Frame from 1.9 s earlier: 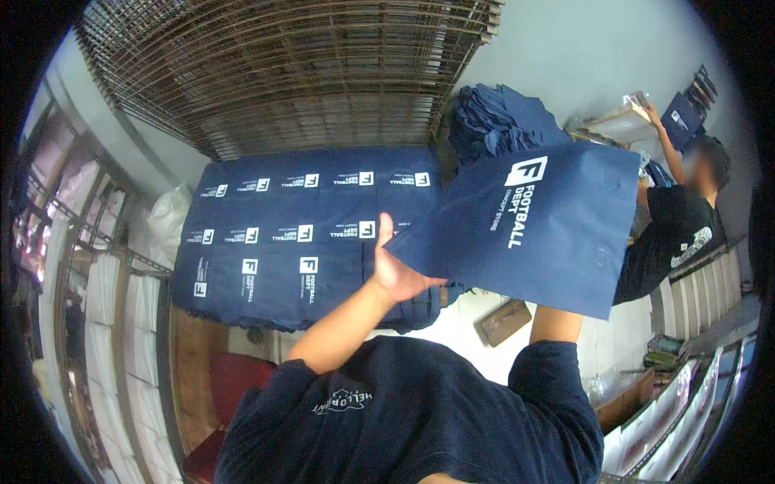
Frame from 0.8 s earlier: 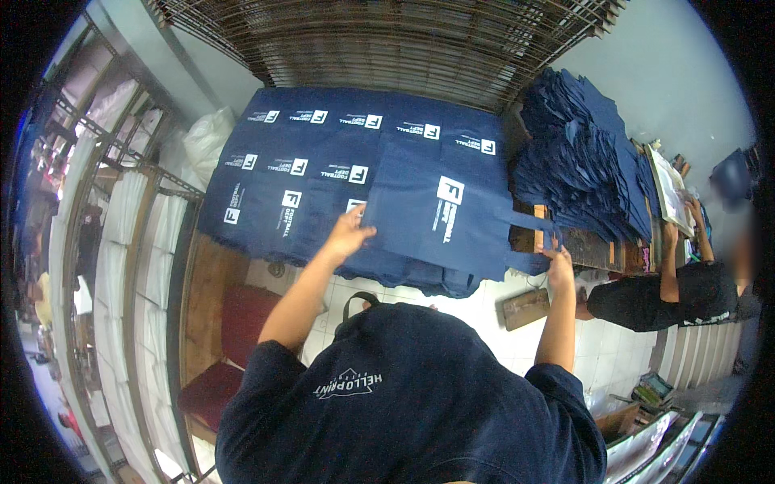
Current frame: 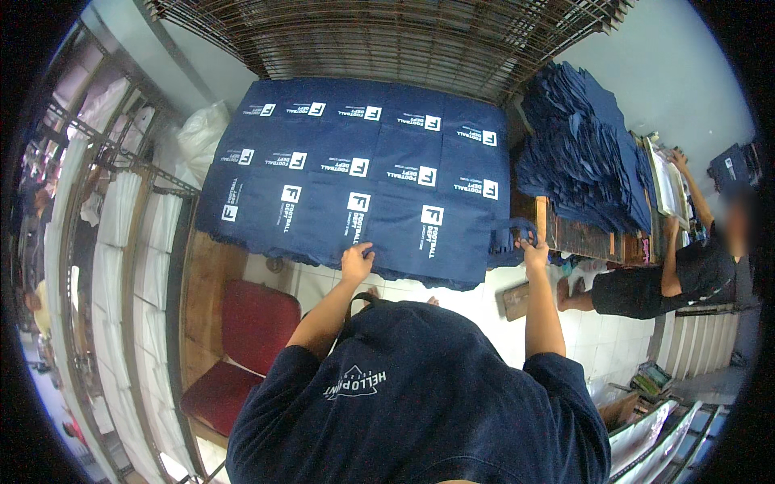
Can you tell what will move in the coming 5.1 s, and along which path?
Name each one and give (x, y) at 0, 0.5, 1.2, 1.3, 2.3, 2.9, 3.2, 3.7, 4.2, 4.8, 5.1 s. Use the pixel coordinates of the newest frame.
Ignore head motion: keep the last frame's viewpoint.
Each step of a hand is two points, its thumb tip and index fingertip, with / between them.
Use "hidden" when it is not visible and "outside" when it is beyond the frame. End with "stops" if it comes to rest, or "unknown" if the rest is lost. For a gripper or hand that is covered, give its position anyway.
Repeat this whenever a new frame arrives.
wire drying rack tray: hidden hidden hidden hidden (377, 151) (357, 170) stops
navy tote bag with white logo: hidden hidden hidden hidden hidden (631, 156) (627, 155) (647, 149) (566, 141) (323, 142) (241, 113)
left hand: (372, 254)/(370, 244) (371, 256)/(367, 246) (404, 121)/(392, 103) (412, 93)/(399, 77) (374, 188)/(380, 185) (379, 245)/(370, 245) (362, 276)/(353, 276) (486, 255)/(479, 240) (595, 185)/(601, 205) (271, 119)/(277, 118) (225, 79)/(226, 78)
right hand: (521, 239)/(527, 232) (519, 242)/(525, 237) (514, 308)/(529, 303) (513, 313)/(528, 307) (620, 246)/(620, 244) (628, 180)/(636, 177) (619, 172)/(622, 167) (667, 138)/(670, 131) (604, 229)/(597, 213) (496, 179)/(498, 156) (498, 190)/(500, 185)

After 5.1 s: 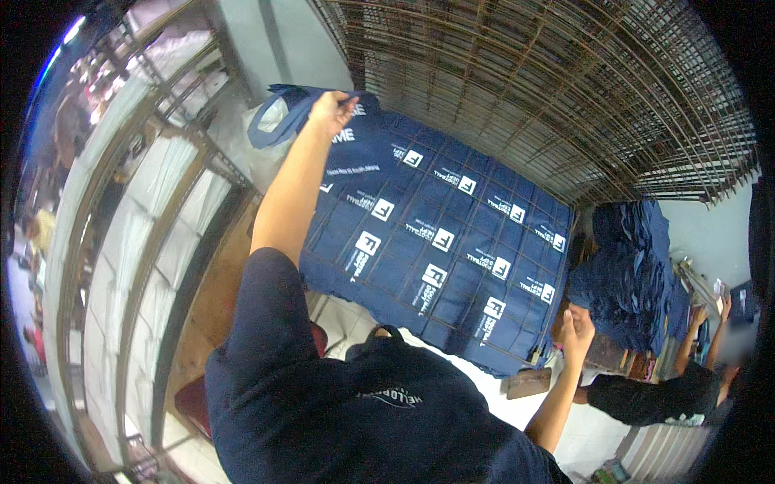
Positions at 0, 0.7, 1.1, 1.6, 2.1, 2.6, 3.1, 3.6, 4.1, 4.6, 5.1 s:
left hand: (346, 94)/(345, 93) (344, 166)/(337, 168) (348, 165)/(337, 169) (351, 165)/(342, 173) (360, 165)/(342, 168) (442, 296)/(440, 274) (431, 317)/(427, 301) (362, 346)/(356, 337) (373, 338)/(365, 328) (374, 344)/(365, 334) (398, 344)/(389, 331)
right hand: (568, 314)/(569, 310) (544, 381)/(543, 382) (536, 382)/(535, 384) (533, 380)/(531, 381) (532, 375)/(531, 378) (543, 362)/(542, 362) (618, 354)/(619, 352) (553, 358)/(569, 350) (546, 361)/(567, 349) (509, 394)/(516, 391) (518, 391)/(529, 385)

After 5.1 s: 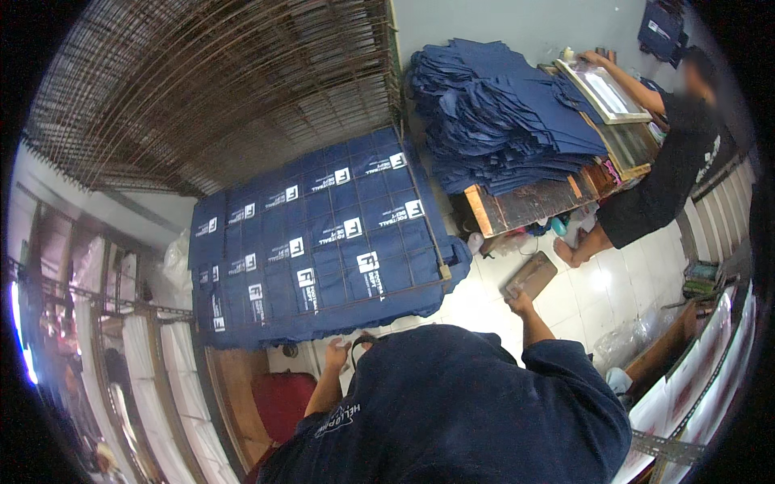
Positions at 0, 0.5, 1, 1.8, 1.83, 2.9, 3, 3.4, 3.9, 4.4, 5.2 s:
left hand: (349, 345)/(339, 340) (355, 375)/(345, 371) (350, 363)/(340, 361) (351, 366)/(340, 363) (351, 366)/(339, 363) (350, 362)/(338, 359) (349, 361)/(337, 358) (340, 356)/(330, 352) (325, 393)/(318, 392) (324, 386)/(317, 382) (320, 388)/(314, 384)
right hand: (504, 300)/(513, 286) (502, 297)/(509, 283) (498, 302)/(507, 290) (502, 301)/(508, 291) (502, 301)/(508, 291) (507, 313)/(508, 302) (507, 315)/(507, 303) (497, 323)/(505, 314) (459, 326)/(463, 318) (467, 323)/(472, 320) (456, 348)/(465, 336)

